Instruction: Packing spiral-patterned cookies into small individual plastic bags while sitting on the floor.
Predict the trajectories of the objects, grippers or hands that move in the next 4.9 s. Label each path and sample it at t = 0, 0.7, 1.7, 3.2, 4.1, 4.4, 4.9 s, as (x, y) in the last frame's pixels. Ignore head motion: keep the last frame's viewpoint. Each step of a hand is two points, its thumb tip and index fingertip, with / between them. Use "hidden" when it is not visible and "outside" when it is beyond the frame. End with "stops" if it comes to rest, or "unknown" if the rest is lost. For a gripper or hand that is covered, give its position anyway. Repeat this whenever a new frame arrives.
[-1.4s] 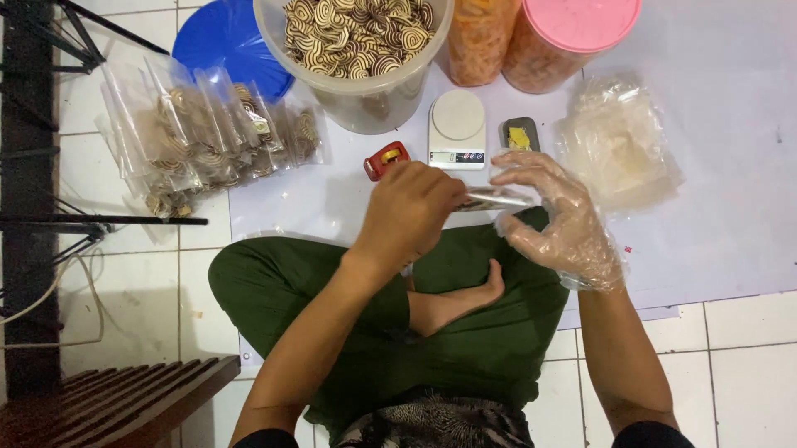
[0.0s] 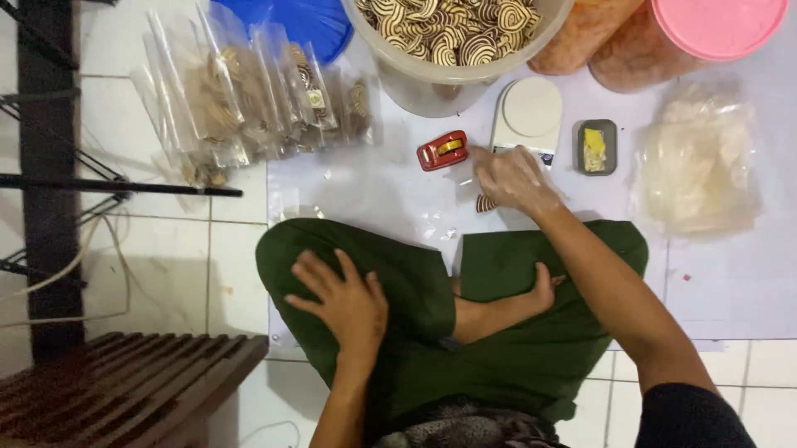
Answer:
small clear bag of spiral cookies: (488, 197) (463, 187) (463, 189) (463, 186) (451, 177) (454, 179) (480, 193)
left hand: (368, 270)/(344, 243) (431, 152)/(424, 157) (415, 165)/(414, 174) (411, 159)/(413, 168) (418, 151)/(412, 163) (404, 155)/(401, 167) (448, 174)/(425, 139)
right hand: (482, 164)/(474, 156) (444, 163)/(447, 153) (444, 164)/(444, 151) (447, 162)/(443, 153) (438, 154)/(440, 144) (441, 153)/(443, 145) (477, 152)/(481, 153)

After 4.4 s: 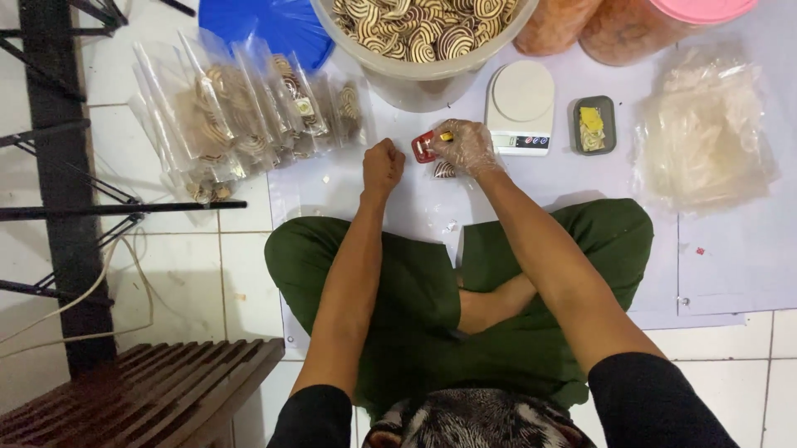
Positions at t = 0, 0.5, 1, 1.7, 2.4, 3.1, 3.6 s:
small clear bag of spiral cookies: (446, 167) (468, 178) (454, 224) (455, 291) (515, 263) (520, 239) (494, 247)
left hand: (395, 148)/(393, 160) (434, 162)/(408, 129) (438, 190)/(403, 154) (441, 269)/(407, 214) (488, 256)/(490, 251) (513, 222)/(515, 195) (489, 230)/(474, 215)
right hand: (430, 142)/(432, 134) (461, 138)/(465, 138) (443, 198)/(444, 190) (465, 291)/(449, 270) (545, 249)/(529, 228) (545, 239)/(534, 193) (516, 250)/(499, 200)

